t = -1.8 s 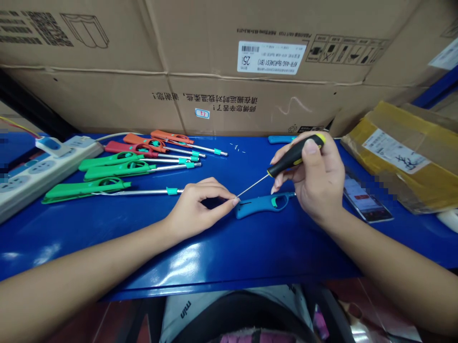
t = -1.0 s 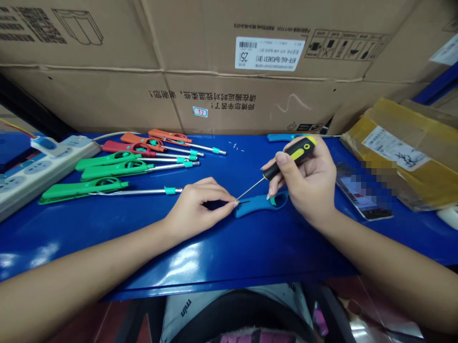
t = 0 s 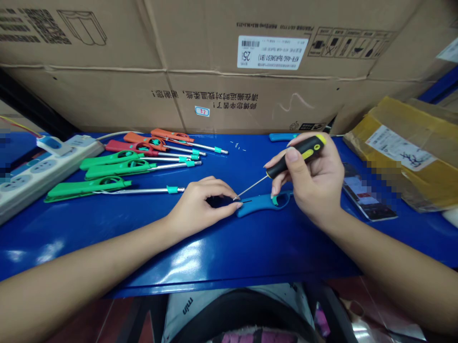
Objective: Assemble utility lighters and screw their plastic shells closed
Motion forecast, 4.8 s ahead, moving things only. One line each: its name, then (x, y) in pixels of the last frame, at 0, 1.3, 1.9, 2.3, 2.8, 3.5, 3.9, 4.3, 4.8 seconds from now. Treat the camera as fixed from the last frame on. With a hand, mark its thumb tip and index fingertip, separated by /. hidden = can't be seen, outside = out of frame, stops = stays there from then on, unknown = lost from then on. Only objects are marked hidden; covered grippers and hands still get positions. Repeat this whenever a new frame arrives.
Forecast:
black and yellow screwdriver: (282, 166) (274, 179) (274, 178) (259, 175) (262, 173) (268, 176) (263, 172) (263, 174) (262, 175)
left hand: (240, 205)/(240, 202) (244, 218)/(247, 202) stops
right hand: (284, 148)/(295, 148) (267, 176)/(279, 160) (263, 181)/(277, 163) (255, 182)/(251, 155) (260, 161)/(255, 154) (271, 166)/(259, 151) (267, 166)/(259, 137) (274, 170)/(255, 136) (257, 182)/(253, 148)

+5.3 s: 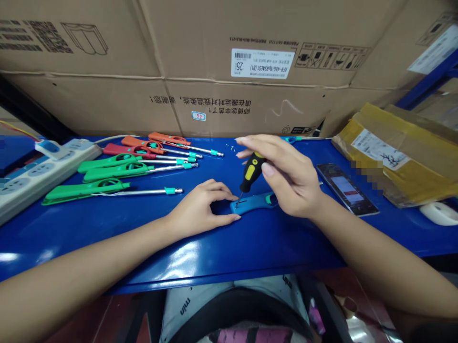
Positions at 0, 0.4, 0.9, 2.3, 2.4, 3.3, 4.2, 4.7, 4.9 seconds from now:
right hand: (261, 172)/(238, 149) (262, 173)/(242, 144) (245, 183)/(241, 153) (249, 184)/(236, 152) (248, 186)/(238, 157) (253, 180)/(236, 152) (247, 185)/(238, 160) (244, 190)/(242, 160) (238, 193)/(241, 161)

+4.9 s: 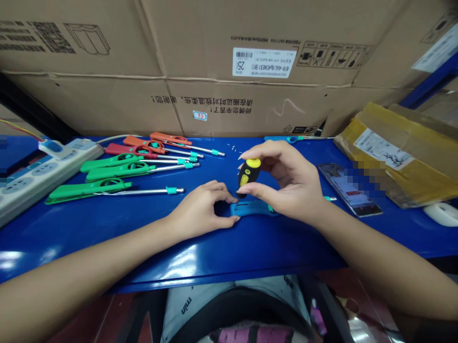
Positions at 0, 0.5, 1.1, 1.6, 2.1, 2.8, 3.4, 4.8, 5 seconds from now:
black and yellow screwdriver: (247, 177) (262, 151) (248, 170) stops
blue utility lighter: (262, 208) (253, 205) (233, 201) (231, 190) (236, 192) (236, 194) (230, 198) (237, 200) (239, 200)
left hand: (238, 217)/(237, 206) (228, 227)/(214, 205) (216, 211)/(218, 196) (226, 198)/(227, 189) (233, 203)/(237, 187) (234, 205)/(235, 188) (236, 212)/(224, 218) (237, 208)/(241, 201) (240, 209)/(243, 201)
right hand: (240, 192)/(242, 161) (273, 150)/(285, 136) (272, 169)/(266, 166) (275, 187)/(273, 186) (254, 191)/(249, 190) (256, 191)/(248, 193) (251, 199)/(246, 198) (246, 201)/(241, 197) (248, 199)/(245, 199)

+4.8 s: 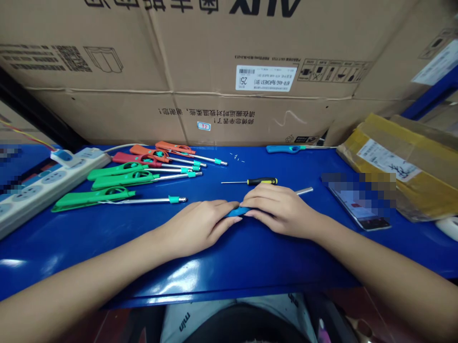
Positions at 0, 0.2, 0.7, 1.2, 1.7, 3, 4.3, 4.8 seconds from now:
blue utility lighter: (240, 212) (242, 211) (239, 190) (254, 188) (263, 184) (289, 155) (294, 154) (294, 154)
green lighter shell cover half: (96, 196) (96, 196) (96, 196) (96, 196) (96, 196) hidden (219, 200) (231, 201)
green lighter shell base half: (92, 203) (92, 203) (92, 203) (92, 203) (92, 203) hidden (216, 207) (229, 207)
lighter fuel tank with metal tube: (146, 201) (146, 201) (146, 201) (146, 201) (146, 201) hidden (262, 204) (266, 206)
left hand: (239, 220)/(243, 212) (242, 221)/(246, 212) (235, 203)/(231, 192) (245, 216)/(242, 212) (246, 223)/(233, 220) unknown
right hand: (249, 213)/(243, 209) (250, 211)/(248, 211) (255, 203)/(250, 200) (256, 182)/(263, 197) (237, 213)/(238, 216) (278, 166)/(282, 155) (274, 205)/(272, 203) (261, 211)/(265, 199)

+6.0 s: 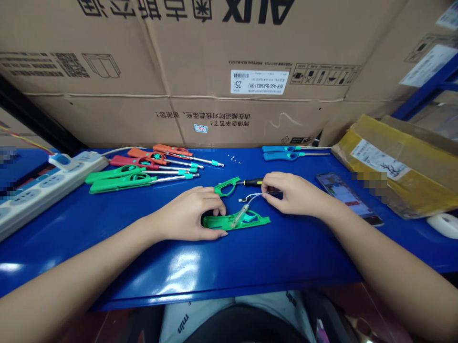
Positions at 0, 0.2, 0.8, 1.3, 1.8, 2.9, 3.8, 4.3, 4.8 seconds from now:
green lighter shell cover half: (218, 190) (218, 190) (218, 190) (218, 190) (218, 190) (218, 190) (203, 184) stops
lighter fuel tank with metal tube: (259, 194) (251, 200) (256, 194) (254, 194) (254, 196) (262, 196) (258, 201) stops
teal lighter trigger: (249, 217) (251, 219) (247, 195) (250, 194) (254, 198) (260, 189) (260, 189) (260, 189) (262, 197)
left hand: (226, 232)/(222, 220) (231, 239)/(226, 223) (230, 239)/(228, 224) (229, 214)/(219, 218) (228, 210)/(227, 209) (223, 208)/(223, 205) (196, 194)/(200, 186) (221, 207)/(224, 201) (221, 205)/(225, 203)
right hand: (266, 195)/(264, 196) (261, 211)/(259, 207) (256, 196)/(255, 193) (256, 198)/(258, 193) (255, 199)/(257, 197) (275, 192)/(278, 192) (262, 179)/(253, 170) (270, 179)/(264, 177) (264, 193)/(255, 196)

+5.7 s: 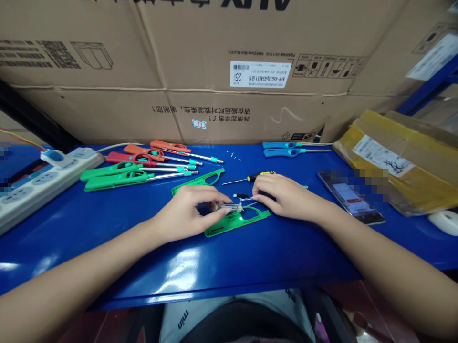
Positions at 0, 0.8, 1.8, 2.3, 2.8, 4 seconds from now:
green lighter shell base half: (236, 220) (236, 220) (229, 225) (231, 226) (240, 220) (247, 216)
lighter fuel tank with metal tube: (253, 201) (255, 200) (256, 216) (248, 220) (250, 218) (259, 197)
left hand: (229, 210)/(234, 205) (227, 211)/(237, 211) (220, 229)/(228, 234) (214, 235)/(226, 232) (221, 227)/(230, 217) (227, 227)/(234, 206)
right hand: (254, 197)/(257, 201) (259, 195)/(261, 197) (260, 217)/(265, 217) (249, 218)/(248, 216) (252, 224)/(250, 218) (261, 204)/(260, 199)

